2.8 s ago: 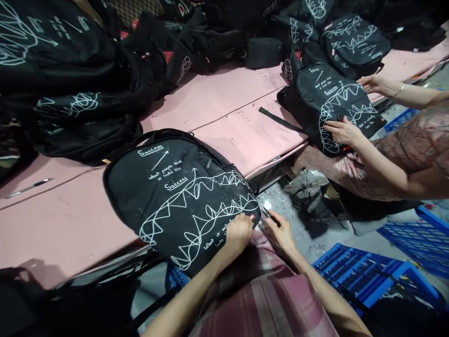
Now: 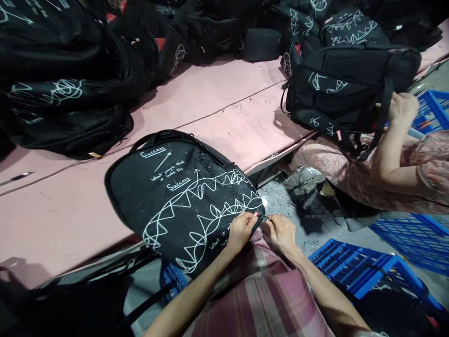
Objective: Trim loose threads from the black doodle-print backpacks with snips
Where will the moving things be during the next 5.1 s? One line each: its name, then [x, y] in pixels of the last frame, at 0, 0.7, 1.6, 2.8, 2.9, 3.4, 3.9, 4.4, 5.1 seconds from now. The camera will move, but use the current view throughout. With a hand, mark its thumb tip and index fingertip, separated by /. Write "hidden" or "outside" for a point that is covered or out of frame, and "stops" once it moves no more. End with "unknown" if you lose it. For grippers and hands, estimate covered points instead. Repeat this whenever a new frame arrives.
black doodle-print backpack: [186, 200] [187, 205] [190, 208] [193, 208] [193, 209] [187, 205] [186, 205] [188, 203] [190, 204]
small thread snips: [267, 219] [263, 228] [273, 232] [278, 233] [279, 237] [272, 224] [269, 221] [276, 211] [268, 208]
left hand: [255, 217]/[255, 224] [253, 237]/[252, 228] [255, 231]/[255, 236] [267, 223]/[268, 236] [267, 213]/[269, 218] [263, 210]/[259, 214] [264, 209]/[260, 212] [265, 250]/[263, 253] [250, 229]/[250, 231]
right hand: [268, 221]/[267, 221] [259, 227]/[257, 229] [273, 237]/[274, 231] [276, 236]/[274, 234] [276, 239]/[274, 235] [273, 228]/[273, 224] [268, 225]/[268, 222] [278, 214]/[277, 210] [270, 211]/[266, 208]

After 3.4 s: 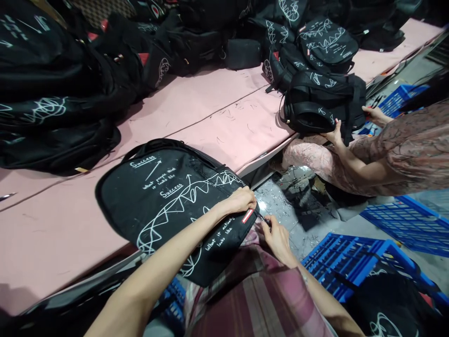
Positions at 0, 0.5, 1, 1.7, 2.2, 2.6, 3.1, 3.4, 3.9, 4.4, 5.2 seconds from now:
small thread snips: [263, 219] [260, 216] [266, 205] [259, 204] [256, 206] [252, 209] [252, 209] [250, 212] [259, 202] [256, 203] [254, 204]
left hand: [253, 205]/[250, 210] [254, 204]/[251, 208] [257, 244]/[256, 247] [242, 225]/[242, 228] [240, 225]/[241, 227] [239, 225]/[241, 227] [239, 226]/[241, 227] stops
right hand: [264, 222]/[265, 218] [260, 219]/[260, 217] [268, 208]/[267, 205] [260, 206]/[256, 204] [257, 208]/[254, 207] [254, 212]/[251, 210] [253, 212]/[250, 211] [251, 214]/[248, 213] [259, 203]/[257, 203] [257, 203]/[255, 203] [254, 206]/[252, 205]

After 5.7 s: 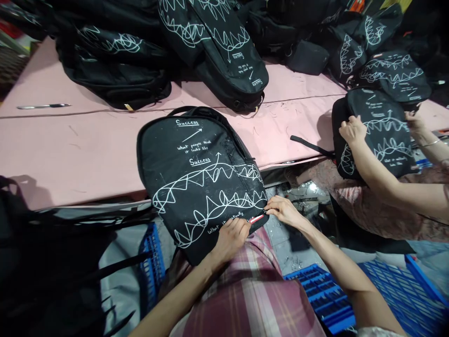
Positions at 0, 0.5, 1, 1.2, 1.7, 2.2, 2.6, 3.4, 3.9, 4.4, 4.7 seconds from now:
black doodle-print backpack: [203, 183] [204, 184] [203, 184] [203, 184] [203, 184] [202, 184] [206, 187] [207, 188] [214, 188] [215, 183] [215, 184]
small thread snips: [266, 211] [266, 212] [257, 220] [270, 209] [255, 245] [274, 233] [292, 216] [242, 171] [261, 163] [254, 153] [243, 143]
left hand: [248, 227]/[249, 229] [248, 228]/[249, 230] [247, 229]/[248, 230] [245, 230]/[246, 229] [245, 225]/[245, 228] [257, 255]/[250, 259] [266, 256]/[272, 257] [213, 207]/[219, 205] [232, 143]/[231, 142] [232, 141]/[232, 146] [232, 136]/[230, 142]
right hand: [265, 212]/[263, 212] [264, 214]/[262, 214] [257, 219]/[254, 218] [266, 212]/[264, 211] [254, 240]/[251, 245] [276, 228]/[272, 229] [292, 212]/[287, 215] [249, 171]/[241, 174] [256, 162]/[254, 165] [251, 155]/[252, 148] [244, 145]/[242, 141]

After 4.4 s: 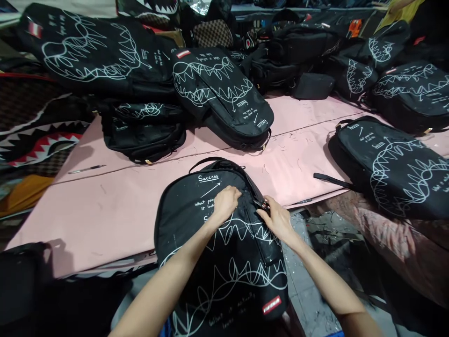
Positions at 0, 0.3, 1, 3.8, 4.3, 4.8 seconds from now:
black doodle-print backpack: [220, 248] [221, 250] [222, 251] [212, 232] [213, 227] [186, 277]
small thread snips: [263, 206] [249, 196] [268, 195] hidden [275, 186] [294, 193]
left hand: [239, 193]/[239, 197] [238, 190]/[236, 195] [249, 206]/[246, 210] [237, 253]/[234, 253] [157, 191]/[154, 181] [164, 262]/[181, 241]
right hand: [259, 210]/[260, 199] [251, 199]/[249, 194] [264, 196]/[263, 192] unknown

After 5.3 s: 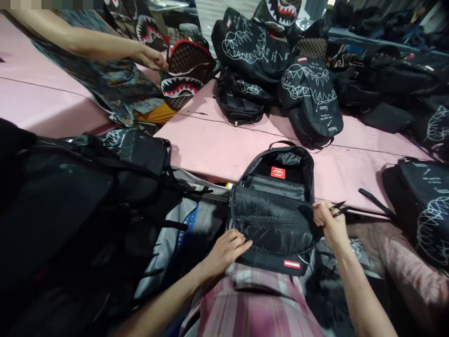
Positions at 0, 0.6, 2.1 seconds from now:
small thread snips: [338, 209] [296, 215] [277, 188]
left hand: [242, 247]/[252, 242] [227, 212]/[230, 205] [245, 197]/[252, 193]
right hand: [319, 202]/[315, 207] [284, 213]/[280, 218] [280, 189]/[275, 187]

